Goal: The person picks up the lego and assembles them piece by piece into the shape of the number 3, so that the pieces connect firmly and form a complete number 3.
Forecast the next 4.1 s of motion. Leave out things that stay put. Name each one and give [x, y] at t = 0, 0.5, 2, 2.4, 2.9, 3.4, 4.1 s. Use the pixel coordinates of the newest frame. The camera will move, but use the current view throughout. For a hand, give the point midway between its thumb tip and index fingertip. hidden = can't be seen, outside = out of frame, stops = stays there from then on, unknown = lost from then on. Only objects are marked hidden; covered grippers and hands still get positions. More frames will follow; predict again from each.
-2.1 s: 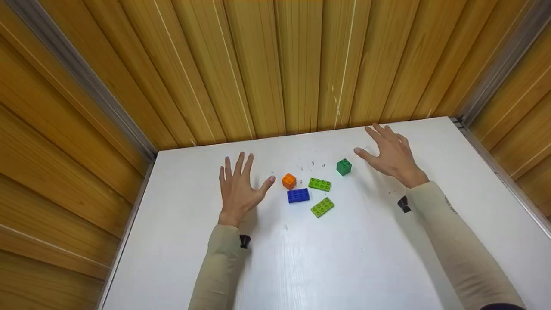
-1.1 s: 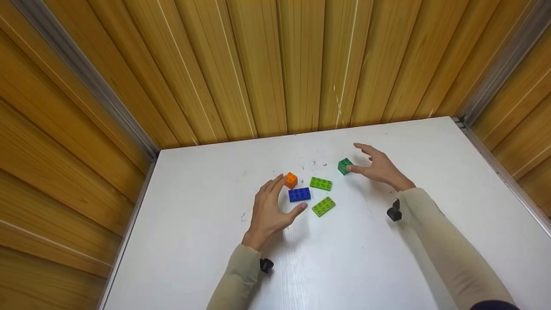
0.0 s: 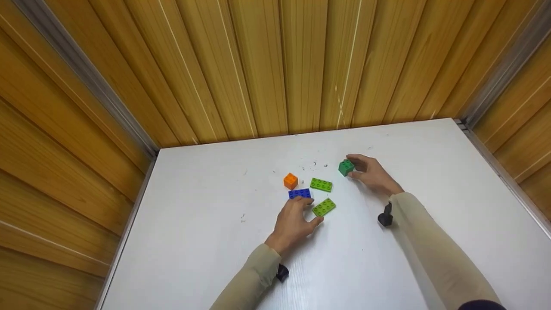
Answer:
dark green square lego brick: [346, 168] [347, 169] [349, 169] [347, 174] [344, 180] [338, 185] [332, 192]
right hand: [352, 168] [352, 170] [353, 172] [350, 176] [347, 183] [341, 188] [335, 195]

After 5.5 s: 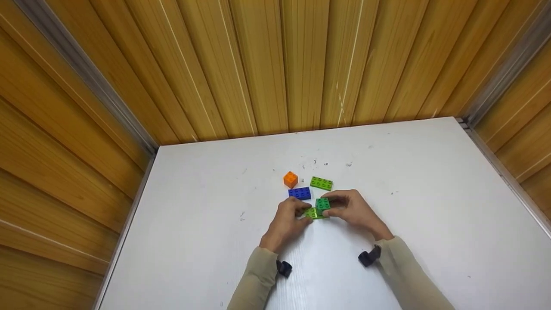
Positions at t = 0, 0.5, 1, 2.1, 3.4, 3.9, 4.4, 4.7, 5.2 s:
left hand: [316, 216] [315, 216] [316, 216] [316, 215] [298, 196] [295, 198] [291, 200] [296, 199] [297, 200]

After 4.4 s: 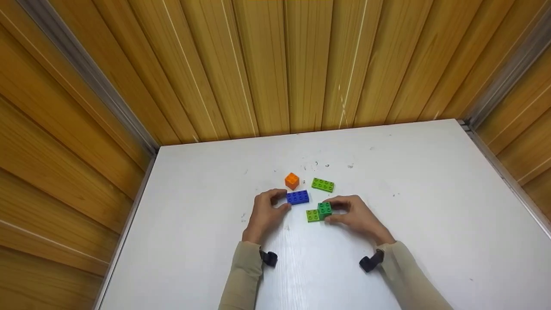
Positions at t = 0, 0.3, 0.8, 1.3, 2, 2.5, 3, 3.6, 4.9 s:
blue rectangular lego brick: [297, 197] [297, 197] [298, 197] [296, 197] [302, 196] [308, 199] [315, 202] [318, 205] [319, 206]
left hand: [293, 201] [298, 200] [298, 201] [298, 201] [302, 199] [310, 203] [317, 205] [320, 207] [321, 209]

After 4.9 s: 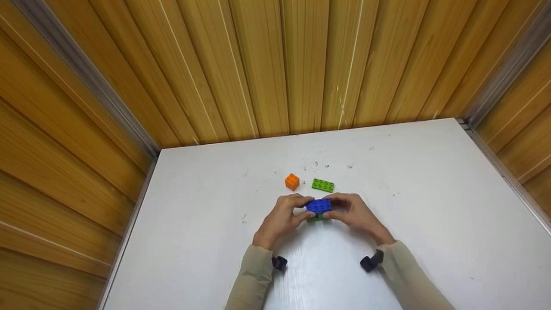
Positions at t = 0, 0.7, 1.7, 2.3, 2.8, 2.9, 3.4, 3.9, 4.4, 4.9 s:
left hand: [321, 209] [320, 210] [316, 208] [303, 191] [298, 182] [298, 182] [299, 183] [299, 183] [299, 183] [304, 185]

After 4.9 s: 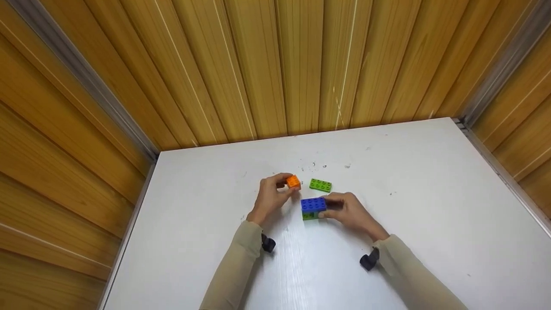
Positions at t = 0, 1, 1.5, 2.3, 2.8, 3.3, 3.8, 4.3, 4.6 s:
orange square lego brick: [294, 183] [298, 183] [302, 182] [310, 185] [313, 189] [315, 191] stops
left hand: [301, 185] [307, 187] [312, 186] [320, 189] [323, 192] [325, 194] [326, 196] stops

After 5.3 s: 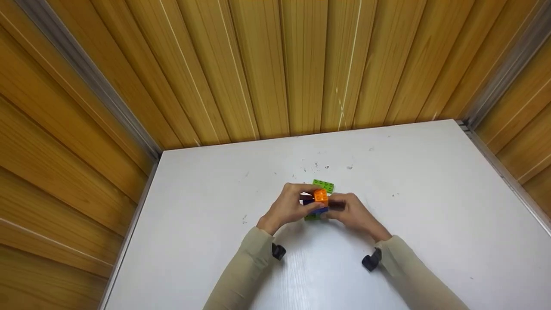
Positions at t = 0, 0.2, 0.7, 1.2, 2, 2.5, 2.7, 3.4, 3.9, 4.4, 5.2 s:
left hand: [330, 201] [330, 202] [331, 202] [331, 203] [332, 204] [332, 204] [333, 204] [331, 204] [329, 203] [327, 205] [317, 208]

